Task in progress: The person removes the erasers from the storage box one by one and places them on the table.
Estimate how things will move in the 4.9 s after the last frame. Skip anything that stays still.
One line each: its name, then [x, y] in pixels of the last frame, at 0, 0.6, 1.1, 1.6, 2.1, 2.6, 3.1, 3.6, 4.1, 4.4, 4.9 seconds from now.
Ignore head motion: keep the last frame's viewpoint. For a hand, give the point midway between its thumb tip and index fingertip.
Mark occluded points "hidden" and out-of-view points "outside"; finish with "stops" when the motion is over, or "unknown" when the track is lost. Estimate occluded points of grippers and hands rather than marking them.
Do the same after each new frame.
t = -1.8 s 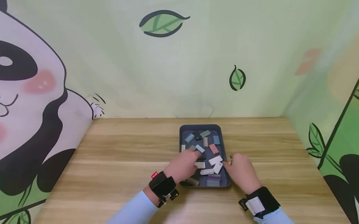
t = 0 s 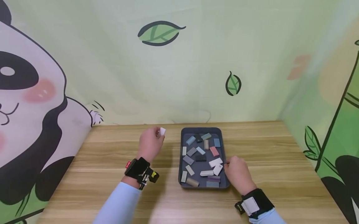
white rectangular eraser: [162, 131] [163, 144] [163, 145] [164, 147] stops
narrow white eraser: [207, 173] [207, 173] [207, 173] [207, 173] [207, 173] [211, 172] [210, 171] [206, 163] [169, 138] [153, 138] [154, 144]
left hand: [163, 132] [163, 142] [164, 146] [170, 137] [201, 154] [208, 169] [206, 168] [201, 159] [169, 137] [155, 137] [155, 142]

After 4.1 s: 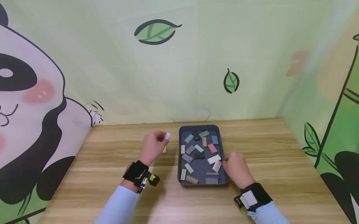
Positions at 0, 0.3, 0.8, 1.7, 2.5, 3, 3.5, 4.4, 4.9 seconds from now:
narrow white eraser: [167, 136] [152, 137] [153, 143] [153, 145] stops
pale green eraser: [189, 168] [189, 168] [189, 168] [189, 168] [189, 168] [189, 168] [191, 170] [191, 158] [169, 135]
left hand: [167, 135] [154, 136] [154, 141] [154, 144] [188, 150] [188, 164] [189, 164] [190, 155] [170, 134]

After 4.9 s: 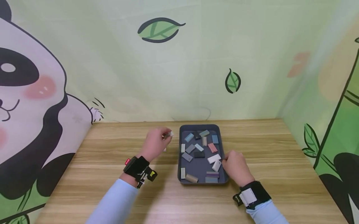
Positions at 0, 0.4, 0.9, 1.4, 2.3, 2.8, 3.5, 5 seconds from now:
pale green eraser: [170, 134] [146, 132] [143, 142] [144, 143] [143, 146] stops
black eraser: [199, 154] [199, 154] [199, 154] [199, 154] [199, 154] [200, 154] [201, 155] [162, 131]
left hand: [171, 133] [148, 131] [145, 140] [145, 141] [178, 127] [201, 146] [200, 154] [164, 127]

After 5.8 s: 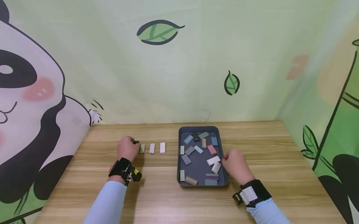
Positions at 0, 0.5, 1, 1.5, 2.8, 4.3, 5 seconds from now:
light blue eraser: [198, 149] [198, 149] [198, 149] [198, 149] [200, 150] [200, 171] [165, 127]
left hand: [138, 139] [137, 142] [140, 135] [176, 127] [197, 152] [197, 165] [166, 127]

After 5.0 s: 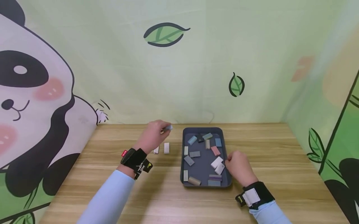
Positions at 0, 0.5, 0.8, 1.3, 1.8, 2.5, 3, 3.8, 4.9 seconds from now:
light blue eraser: [169, 128] [137, 126] [132, 135] [132, 143] [132, 144] [132, 146] stops
left hand: [170, 128] [140, 126] [135, 133] [134, 141] [134, 142] [135, 132] [167, 123] [211, 170] [211, 171]

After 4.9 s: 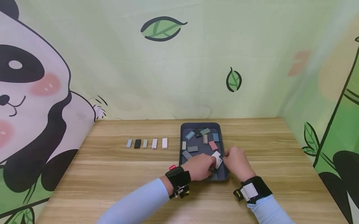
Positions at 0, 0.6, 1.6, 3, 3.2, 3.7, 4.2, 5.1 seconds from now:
purple eraser: [213, 169] [184, 144] [165, 151] [164, 157] stops
left hand: [209, 166] [184, 143] [165, 149] [170, 138] [186, 139] [205, 161] [206, 167] [206, 170]

